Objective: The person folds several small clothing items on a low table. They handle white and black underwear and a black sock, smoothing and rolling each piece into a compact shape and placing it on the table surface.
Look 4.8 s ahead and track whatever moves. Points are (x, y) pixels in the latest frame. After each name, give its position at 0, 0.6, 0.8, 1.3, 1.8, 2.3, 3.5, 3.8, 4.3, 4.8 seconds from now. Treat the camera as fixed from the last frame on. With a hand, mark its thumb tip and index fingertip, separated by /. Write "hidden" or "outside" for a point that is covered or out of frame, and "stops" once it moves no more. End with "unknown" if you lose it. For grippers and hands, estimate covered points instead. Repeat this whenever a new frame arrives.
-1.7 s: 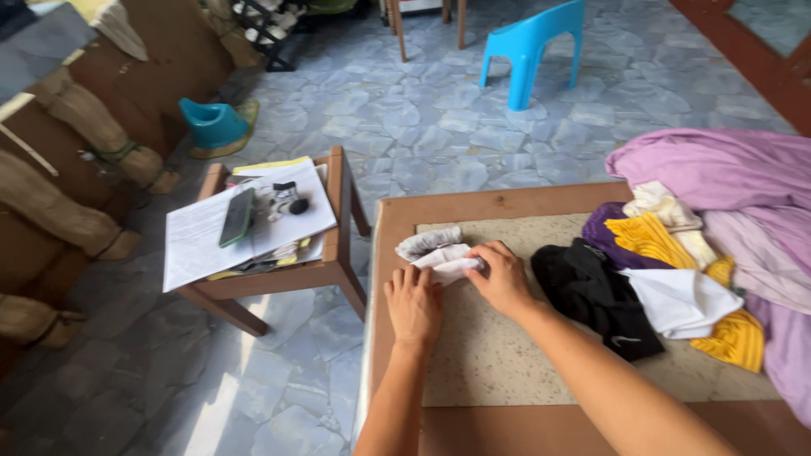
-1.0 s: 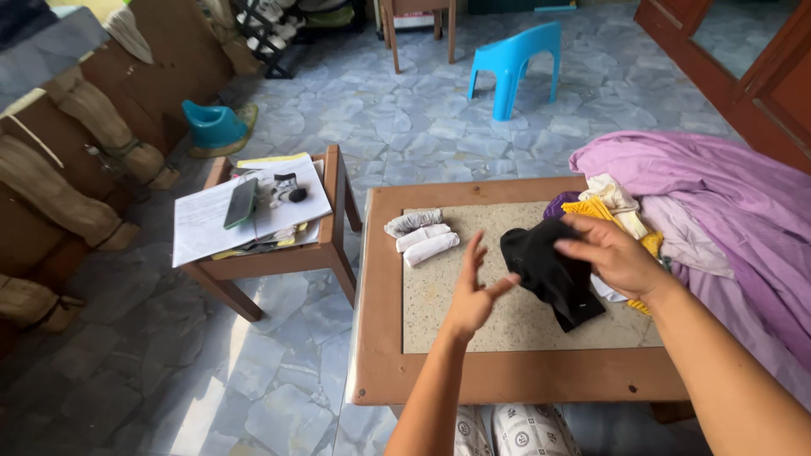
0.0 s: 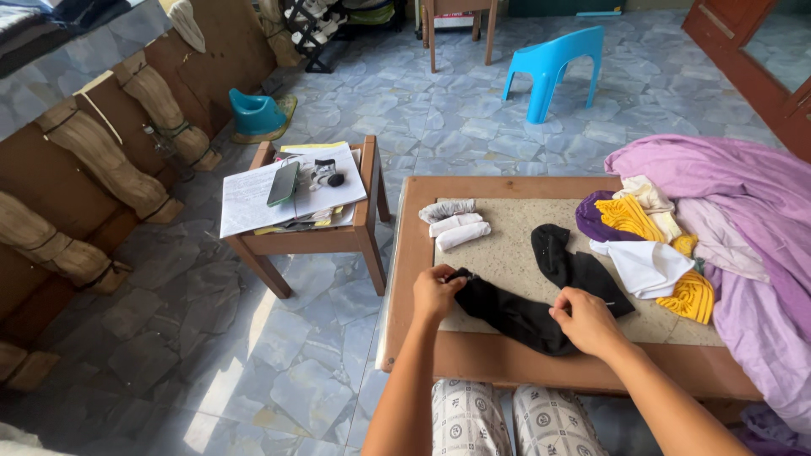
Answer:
black Nike sock: (509, 313) (518, 299) (536, 310) (543, 312) (507, 310) (515, 329) (547, 341) (552, 307) (517, 306) (507, 322)
left hand: (462, 279)/(455, 278) (509, 316)/(516, 306) (503, 316)/(502, 300) (529, 337)/(531, 334) (498, 327)/(503, 306) (482, 313)/(469, 281) (549, 286)/(549, 310) (497, 274)/(502, 281) (413, 293)/(416, 289) (438, 312)/(438, 309)
right hand: (552, 310)/(561, 309) (539, 302)/(537, 293) (555, 305)/(556, 297) (545, 306)/(567, 304) (544, 326)/(541, 322) (527, 341)/(514, 322) (583, 341)/(538, 317) (606, 296)/(544, 290) (596, 309)/(592, 306) (572, 305)/(562, 306)

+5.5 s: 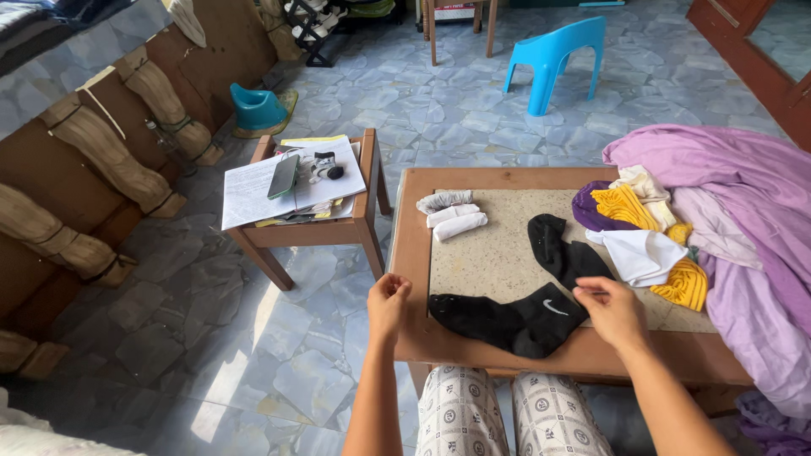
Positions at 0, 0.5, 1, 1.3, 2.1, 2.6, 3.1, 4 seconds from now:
black Nike sock: (507, 322) (513, 324) (511, 329) (507, 327) (495, 306) (468, 308) (466, 300) (466, 300)
black Nike sock: (566, 256) (566, 256) (566, 256) (566, 256) (566, 256) (566, 256) (578, 262) (548, 315)
left hand: (409, 282)/(409, 281) (448, 322)/(447, 321) (438, 327)/(446, 322) (426, 293)/(421, 307) (405, 282)/(409, 300) (464, 331)/(442, 291) (518, 315)/(517, 302) (448, 314)/(498, 331)
right hand: (576, 290)/(577, 281) (567, 293)/(574, 294) (490, 367)/(498, 321) (487, 376)/(496, 329) (552, 277)/(563, 274) (482, 350)/(482, 304) (609, 294)/(610, 285) (603, 285)/(592, 256)

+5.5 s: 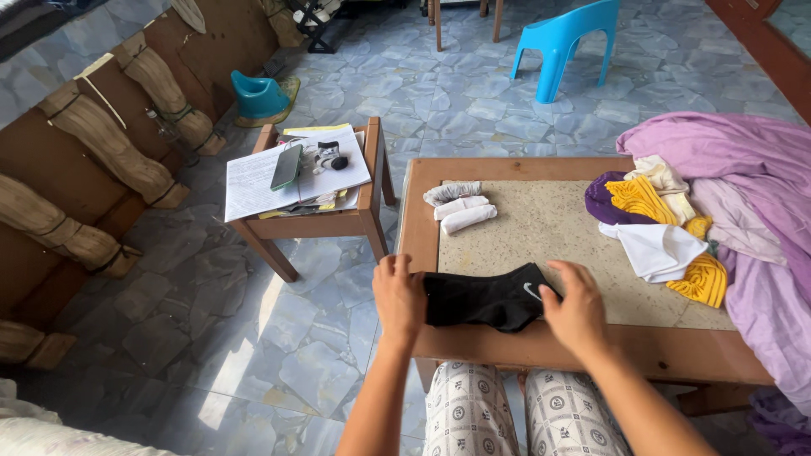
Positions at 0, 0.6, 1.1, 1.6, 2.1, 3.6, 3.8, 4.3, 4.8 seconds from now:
black Nike sock: (479, 304) (477, 300) (478, 296) (473, 301) (502, 307) (501, 296) (499, 297) (503, 301) (496, 295)
black Nike sock: (483, 298) (479, 294) (482, 290) (476, 297) (504, 303) (500, 293) (498, 294) (502, 301) (495, 296)
left hand: (420, 277)/(415, 267) (426, 286)/(426, 282) (419, 265)/(415, 260) (416, 291)/(409, 279) (458, 341)/(443, 298) (481, 284)/(476, 296) (482, 285)/(474, 299) (487, 291)/(489, 300) (501, 313)/(498, 303)
right hand: (542, 289)/(546, 268) (502, 322)/(499, 284) (494, 325)/(491, 289) (497, 331)/(490, 299) (459, 344)/(462, 336) (514, 280)/(523, 284) (511, 284)/(516, 265) (516, 291)/(523, 278) (507, 315)/(510, 297)

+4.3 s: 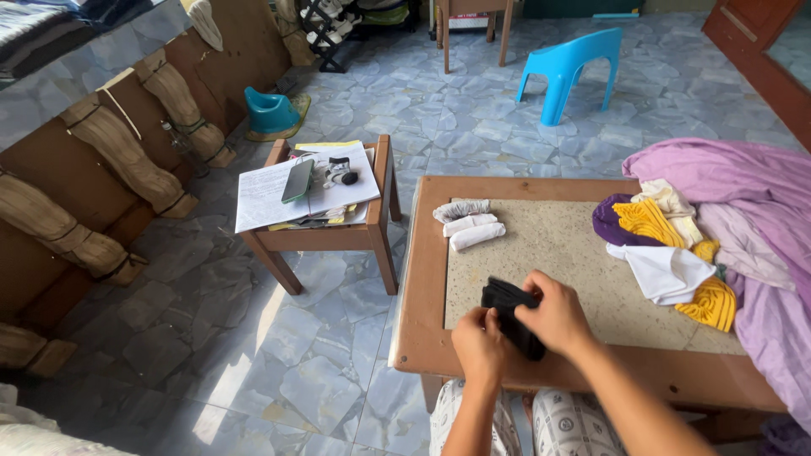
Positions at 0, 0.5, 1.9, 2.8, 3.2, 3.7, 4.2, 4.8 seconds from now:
black Nike sock: (511, 315) (506, 308) (556, 343) (538, 332) (513, 305) (514, 321) (521, 313) (537, 312)
black Nike sock: (511, 315) (506, 308) (556, 343) (538, 332) (513, 305) (514, 321) (521, 313) (537, 312)
left hand: (493, 306)/(495, 315) (509, 328)/(505, 317) (520, 341)/(551, 317) (503, 329)/(526, 311) (479, 302)/(497, 288) (492, 331)/(502, 301) (505, 337)/(504, 310) (490, 319)/(494, 297)
right hand: (522, 307)/(529, 294) (515, 329)/(518, 312) (574, 319)/(546, 318) (550, 322)/(545, 310) (540, 326)/(542, 304) (564, 326)/(558, 314) (561, 287)/(582, 280) (550, 324)/(541, 305)

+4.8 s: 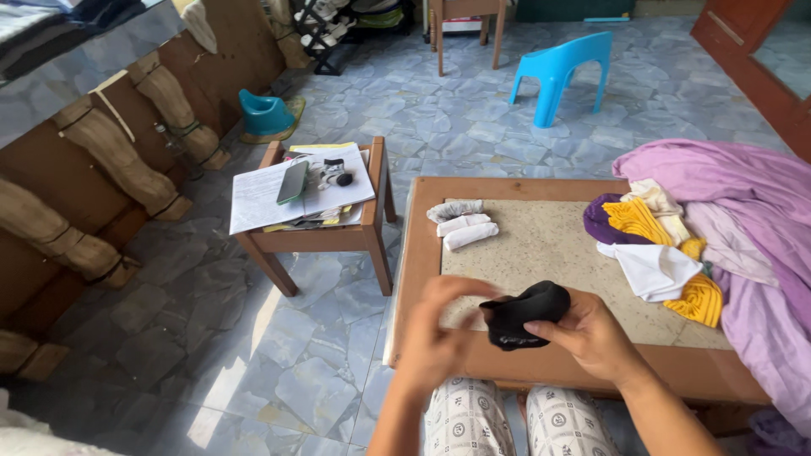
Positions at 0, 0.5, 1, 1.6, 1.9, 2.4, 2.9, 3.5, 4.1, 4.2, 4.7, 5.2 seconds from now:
black Nike sock: (523, 317) (525, 338) (507, 319) (485, 328) (485, 336) (474, 339) (473, 328) (517, 366) (530, 227) (528, 219) (518, 216) (518, 216)
black Nike sock: (523, 317) (525, 338) (507, 319) (485, 328) (485, 336) (474, 339) (473, 328) (517, 366) (530, 227) (528, 219) (518, 216) (518, 216)
white underwear: (654, 270) (654, 270) (654, 270) (654, 270) (654, 270) (654, 270) (654, 270) (654, 270) (634, 269) (639, 265) (611, 264) (499, 297)
left hand: (476, 323)/(479, 301) (504, 324)/(495, 314) (511, 346)/(504, 311) (492, 342)/(484, 341) (490, 354)/(480, 343) (465, 344)/(444, 338) (478, 345)/(459, 313) (513, 391)/(512, 348) (525, 227)/(509, 215) (532, 231)/(519, 208) (588, 224)/(597, 215) (406, 273)/(404, 270)
right hand: (535, 328)/(527, 310) (525, 319)/(523, 309) (555, 339)/(543, 343) (517, 342)/(530, 336) (524, 351)/(522, 337) (505, 339)/(510, 311) (478, 390)/(476, 325) (522, 367)/(516, 345) (642, 266)/(654, 263) (660, 255)/(668, 257) (601, 226)/(590, 226) (596, 306)/(596, 276)

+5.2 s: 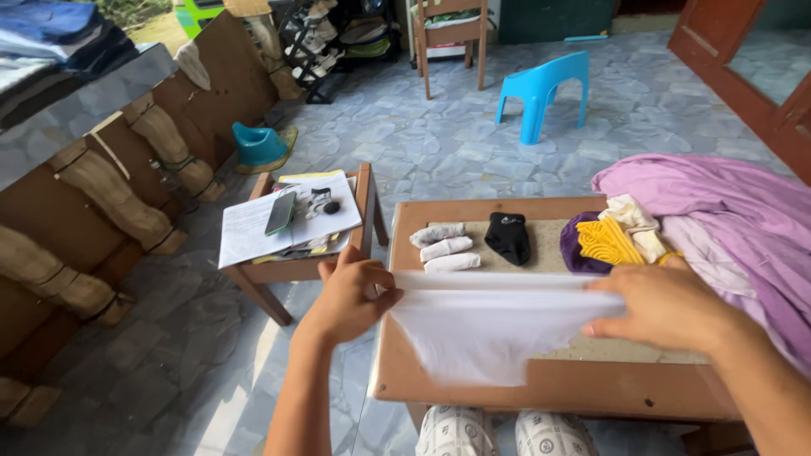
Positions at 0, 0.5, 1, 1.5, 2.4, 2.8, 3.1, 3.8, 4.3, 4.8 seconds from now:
white underwear: (488, 324) (497, 292) (470, 343) (514, 354) (506, 369) (527, 370) (507, 322) (504, 339) (487, 330) (508, 369)
left hand: (397, 300)/(394, 297) (393, 312)/(396, 307) (471, 455)/(478, 436) (503, 372)/(511, 358) (513, 322)/(530, 303) (483, 319)/(486, 306) (438, 302)/(428, 292) (391, 303)/(391, 293) (373, 283)/(374, 282) (371, 315)/(370, 312)
right hand: (590, 332)/(592, 300) (597, 226)/(606, 231) (531, 247)/(526, 247) (556, 276)/(560, 257) (529, 371)/(542, 366) (570, 365)/(569, 347) (601, 326)/(605, 314) (621, 329)/(625, 311) (614, 358)/(621, 344) (656, 342)/(654, 323)

